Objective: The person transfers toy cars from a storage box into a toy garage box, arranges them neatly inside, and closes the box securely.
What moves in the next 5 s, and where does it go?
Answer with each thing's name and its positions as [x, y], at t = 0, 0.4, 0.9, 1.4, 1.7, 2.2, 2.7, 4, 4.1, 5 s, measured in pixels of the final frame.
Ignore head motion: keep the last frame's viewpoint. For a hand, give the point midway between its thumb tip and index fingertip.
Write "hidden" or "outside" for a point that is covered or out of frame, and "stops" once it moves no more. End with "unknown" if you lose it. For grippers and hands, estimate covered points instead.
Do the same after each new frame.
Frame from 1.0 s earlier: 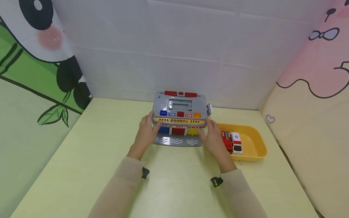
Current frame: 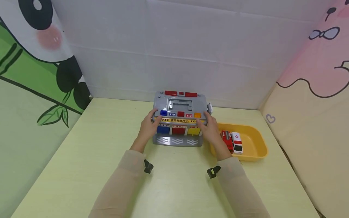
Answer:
right hand: [195, 115] [196, 113] [196, 113] [196, 113] [196, 113] [197, 114] [202, 115] [222, 122] [224, 122] [231, 130]

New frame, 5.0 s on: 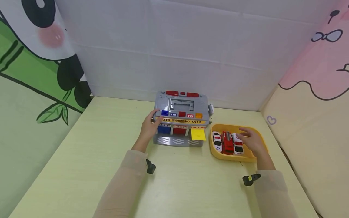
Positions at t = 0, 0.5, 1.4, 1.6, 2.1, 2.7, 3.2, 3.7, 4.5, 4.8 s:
right hand: [232, 131] [232, 138] [231, 139] [232, 139] [233, 138] [236, 136] [238, 136] [236, 138] [234, 140] [230, 142]

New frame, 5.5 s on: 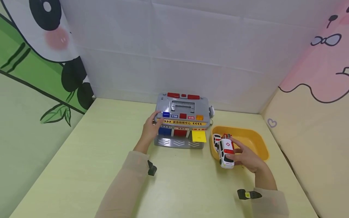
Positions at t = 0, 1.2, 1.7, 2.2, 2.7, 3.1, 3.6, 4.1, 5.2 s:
white toy ambulance: [227, 153] [206, 161] [202, 160] [200, 158] [197, 153] [197, 151] [196, 149] [195, 147] [194, 142]
right hand: [222, 146] [202, 153] [198, 153] [196, 151] [193, 147] [193, 144] [193, 141] [192, 140] [193, 146]

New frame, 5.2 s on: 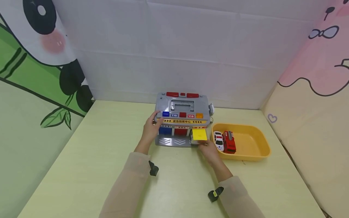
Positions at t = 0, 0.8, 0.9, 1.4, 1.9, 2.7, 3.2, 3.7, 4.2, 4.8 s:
right hand: [194, 144] [201, 133] [203, 131] [200, 126] [196, 122] [194, 121] [193, 122] [191, 123] [184, 118] [180, 114]

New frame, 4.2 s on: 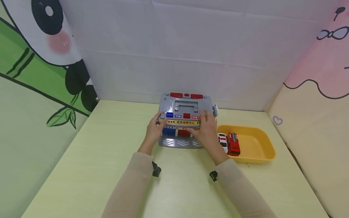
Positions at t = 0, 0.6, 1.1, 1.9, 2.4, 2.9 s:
right hand: [188, 119] [184, 115] [185, 115] [187, 116] [195, 115] [202, 119]

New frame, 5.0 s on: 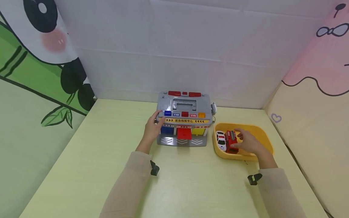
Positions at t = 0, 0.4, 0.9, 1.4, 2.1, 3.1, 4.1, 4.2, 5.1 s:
red toy fire truck: [232, 142] [233, 142] [233, 142] [233, 141] [239, 138] [238, 139] [233, 141] [232, 141] [224, 146]
right hand: [226, 137] [226, 139] [225, 139] [226, 139] [233, 136] [232, 136] [226, 138] [225, 139] [217, 144]

